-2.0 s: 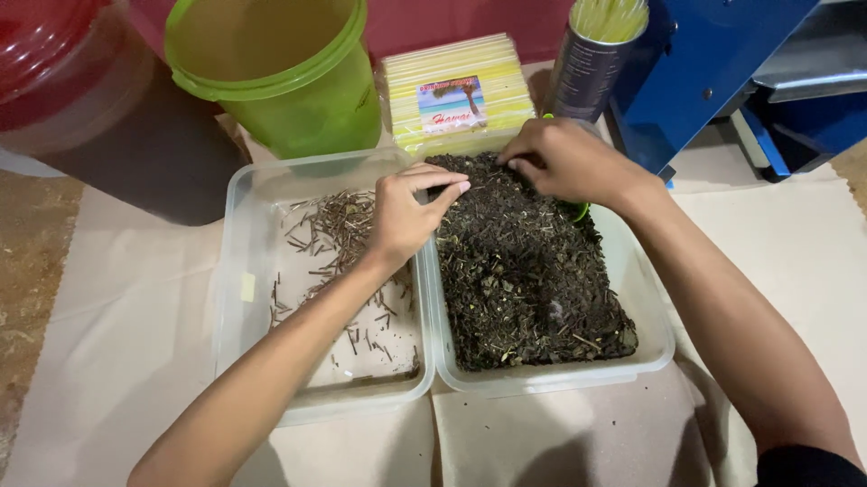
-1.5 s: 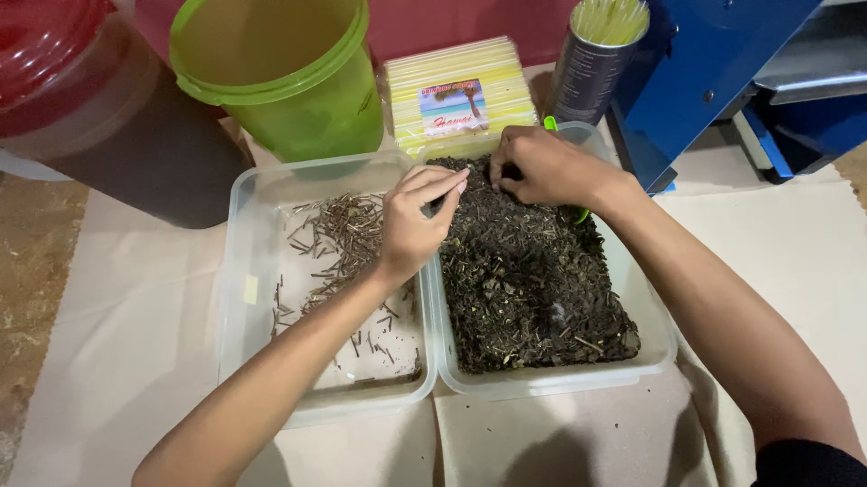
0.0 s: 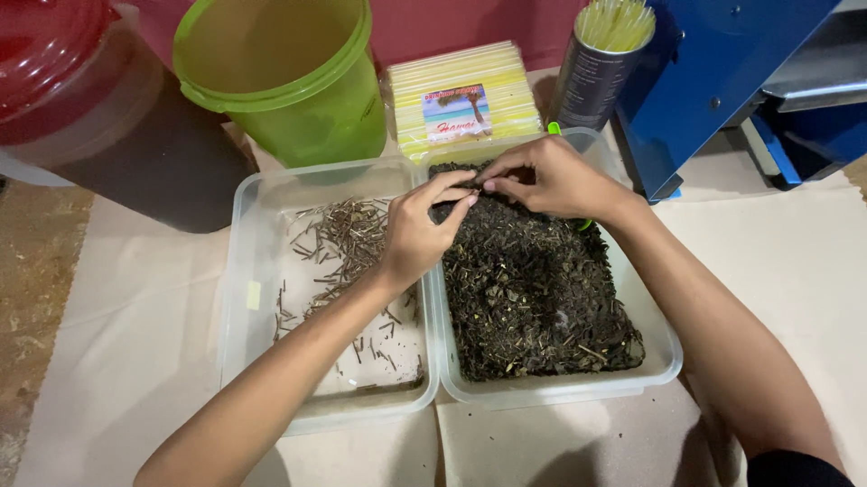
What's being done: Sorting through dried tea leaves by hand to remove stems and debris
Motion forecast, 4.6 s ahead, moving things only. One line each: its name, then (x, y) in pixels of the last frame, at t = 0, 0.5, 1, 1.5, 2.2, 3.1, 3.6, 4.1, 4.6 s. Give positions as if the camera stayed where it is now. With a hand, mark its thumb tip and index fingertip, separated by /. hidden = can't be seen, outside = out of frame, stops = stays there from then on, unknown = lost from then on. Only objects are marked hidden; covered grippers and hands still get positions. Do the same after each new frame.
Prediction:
left hand: (473, 201)/(478, 180) (474, 203)/(481, 189) (472, 200)/(481, 190) (455, 199)/(455, 175) (387, 228)/(385, 218) (461, 186)/(463, 180) (381, 232)/(381, 233) (449, 201)/(460, 191) (494, 202)/(504, 189)
right hand: (487, 188)/(476, 186) (486, 194)/(476, 194) (490, 194)/(487, 191) (472, 188)/(470, 187) (485, 181)/(480, 177) (557, 168)/(567, 169) (521, 175)/(519, 171) (525, 182)/(519, 177) (525, 188)/(518, 179)

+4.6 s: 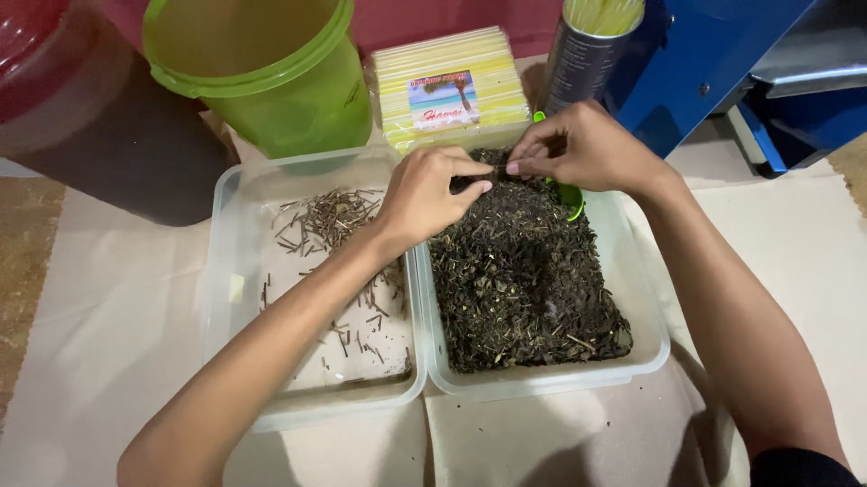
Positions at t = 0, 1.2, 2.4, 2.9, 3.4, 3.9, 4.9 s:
left hand: (480, 188)/(491, 176) (496, 189)/(502, 179) (488, 187)/(493, 184) (487, 190)/(490, 187) (476, 189)/(477, 187) (479, 193)/(481, 187) (485, 199)/(491, 194)
right hand: (512, 174)/(505, 165) (548, 246)/(549, 229) (509, 163)/(504, 151) (508, 181)/(501, 172) (555, 203)/(554, 202) (550, 214)/(551, 206) (514, 206)/(536, 205)

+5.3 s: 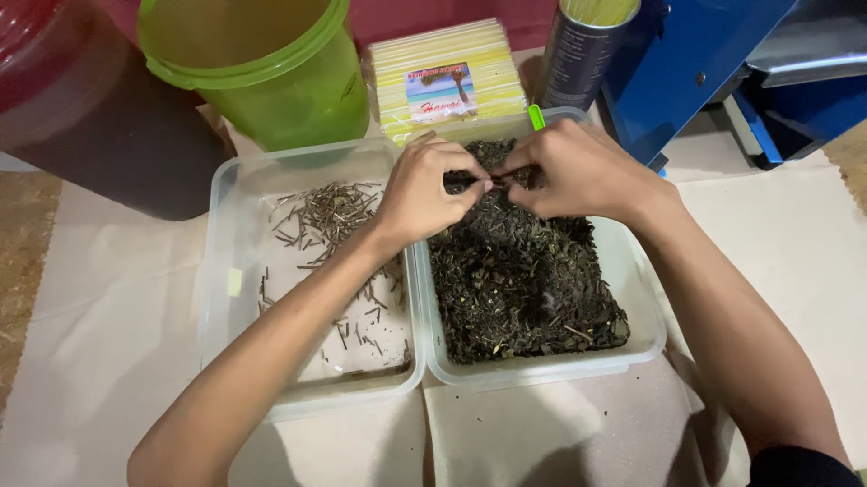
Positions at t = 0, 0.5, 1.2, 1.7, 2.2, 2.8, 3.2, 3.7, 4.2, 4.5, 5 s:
green plastic scoop: (538, 120) (538, 120) (538, 120) (538, 166) (550, 118) (525, 86) (525, 86) (525, 86) (545, 110) (569, 97) (544, 107)
left hand: (485, 186)/(488, 180) (443, 196)/(428, 194) (412, 223)/(412, 167) (454, 197)/(459, 188) (478, 169)/(496, 181) (456, 149)/(468, 171) (469, 158)/(485, 153) (482, 157)/(487, 151) (474, 157)/(475, 148) (476, 154)/(480, 144) (471, 147)/(475, 138)
right hand: (514, 193)/(518, 190) (450, 195)/(449, 194) (464, 153)/(490, 161) (540, 148)/(553, 109) (554, 141)/(554, 119) (533, 204)/(531, 188) (499, 151)/(493, 147) (497, 163)/(491, 147) (550, 150)/(558, 111) (561, 116)/(563, 110) (548, 121)/(541, 118)

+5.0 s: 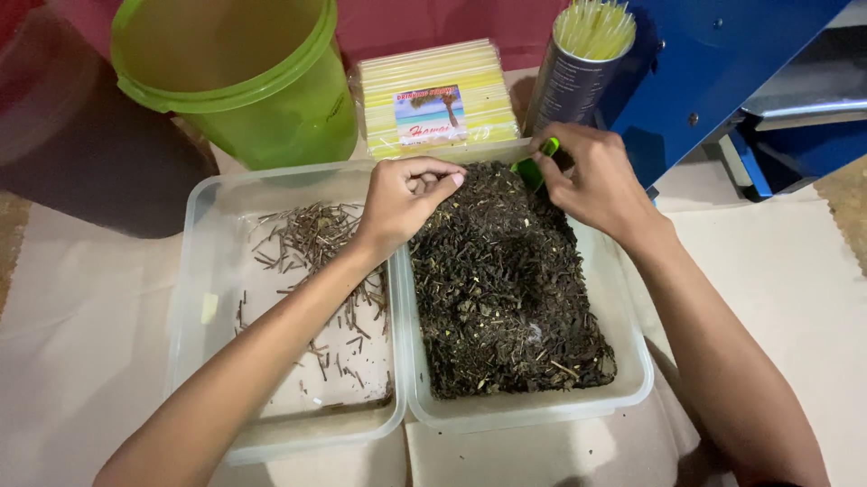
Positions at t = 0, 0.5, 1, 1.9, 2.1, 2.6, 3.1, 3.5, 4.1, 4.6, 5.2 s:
green plastic scoop: (535, 162) (516, 159) (514, 149) stops
thin brown tea stem: hidden hidden hidden hidden (498, 189) (489, 198) (488, 201) (487, 205) hidden hidden hidden
left hand: (460, 183)/(465, 173) (463, 186)/(469, 177) (465, 186)/(469, 177) (468, 199)/(477, 184) (466, 190)/(477, 173) (479, 207)/(486, 187) (476, 207)/(485, 188) (479, 213)/(490, 195) (476, 213)/(489, 198) (478, 214)/(490, 196) (483, 218)/(490, 197)
right hand: (540, 157)/(533, 154) (522, 182)/(512, 129) (510, 191)/(502, 177) (505, 200)/(496, 200) (510, 184)/(499, 192) (504, 188)/(497, 201) (501, 195)/(496, 206) (500, 205)/(495, 206) (490, 215)/(482, 206) (495, 210)/(487, 205) (500, 211)/(493, 204)

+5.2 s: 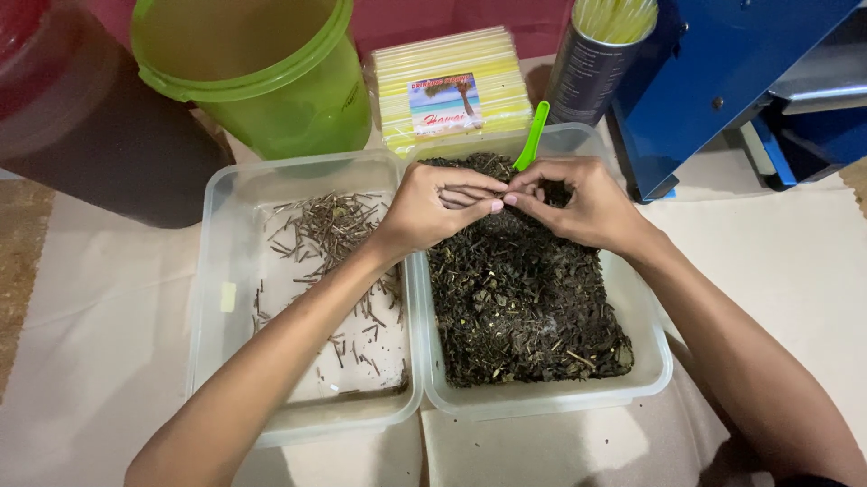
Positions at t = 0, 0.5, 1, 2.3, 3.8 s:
left hand: (499, 207)/(506, 186) (490, 205)/(504, 189) (495, 206)/(507, 192) (367, 217)/(374, 202) (468, 174)/(457, 189)
right hand: (515, 200)/(508, 193) (512, 199)/(501, 192) (511, 206)/(503, 203) (421, 182)/(414, 171) (545, 140)/(536, 95)

